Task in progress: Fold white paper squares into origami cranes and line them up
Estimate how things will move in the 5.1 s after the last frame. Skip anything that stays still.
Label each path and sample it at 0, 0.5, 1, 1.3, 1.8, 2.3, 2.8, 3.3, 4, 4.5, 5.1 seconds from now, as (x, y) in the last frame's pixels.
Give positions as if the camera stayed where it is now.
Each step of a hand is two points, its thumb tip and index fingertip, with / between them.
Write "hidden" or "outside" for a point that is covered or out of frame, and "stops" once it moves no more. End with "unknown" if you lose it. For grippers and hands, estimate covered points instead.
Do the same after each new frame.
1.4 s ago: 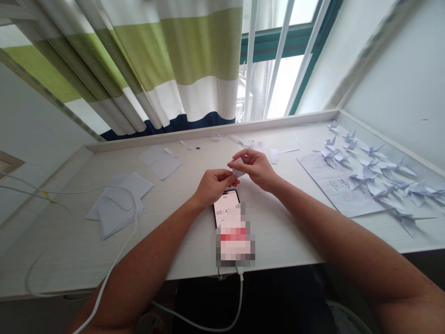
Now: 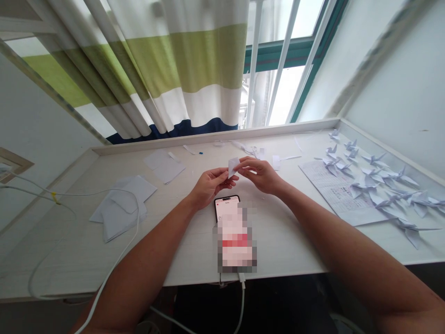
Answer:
left hand: (231, 170)/(235, 170) (237, 173)/(239, 172) (240, 175)/(238, 175) (239, 172)/(238, 176) (242, 177)/(240, 180) (243, 177)/(242, 178) (241, 173)/(241, 177) (234, 168)/(237, 175) (231, 165)/(233, 177) (231, 166)/(227, 167) (228, 164)/(228, 169)
right hand: (237, 170)/(233, 171) (234, 169)/(237, 169) (232, 170)/(237, 166) (232, 169)/(239, 163) (231, 169)/(237, 160) (231, 171)/(236, 156) (231, 170)/(234, 154) (234, 167)/(232, 161) stops

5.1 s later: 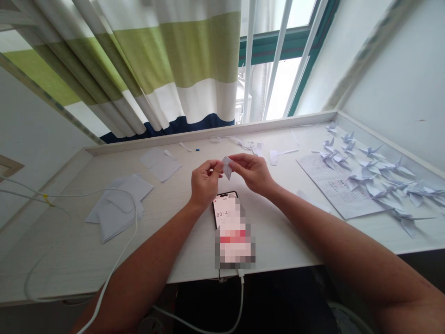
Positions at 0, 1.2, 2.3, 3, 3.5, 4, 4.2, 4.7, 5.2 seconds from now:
right hand: (228, 164)/(226, 160) (227, 165)/(229, 157) (229, 159)/(229, 166) (225, 168)/(230, 180) (227, 160)/(229, 174) stops

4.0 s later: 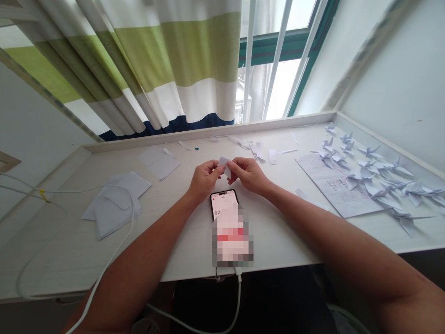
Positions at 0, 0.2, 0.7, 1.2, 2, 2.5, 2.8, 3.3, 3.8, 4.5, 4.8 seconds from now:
partly folded white origami paper: (224, 165) (225, 166) (225, 167) (225, 167) (225, 159) (225, 160) (225, 160) (229, 157) (226, 158) (229, 160) (229, 163)
right hand: (224, 161)/(231, 175) (226, 161)/(230, 175) (224, 162)/(229, 176) (225, 162)/(230, 174) (228, 161)/(228, 167) (229, 159)/(229, 168) (229, 160)/(230, 166) (231, 154)/(235, 164) (228, 162)/(223, 153) (229, 163)/(230, 163) (229, 161)/(225, 158)

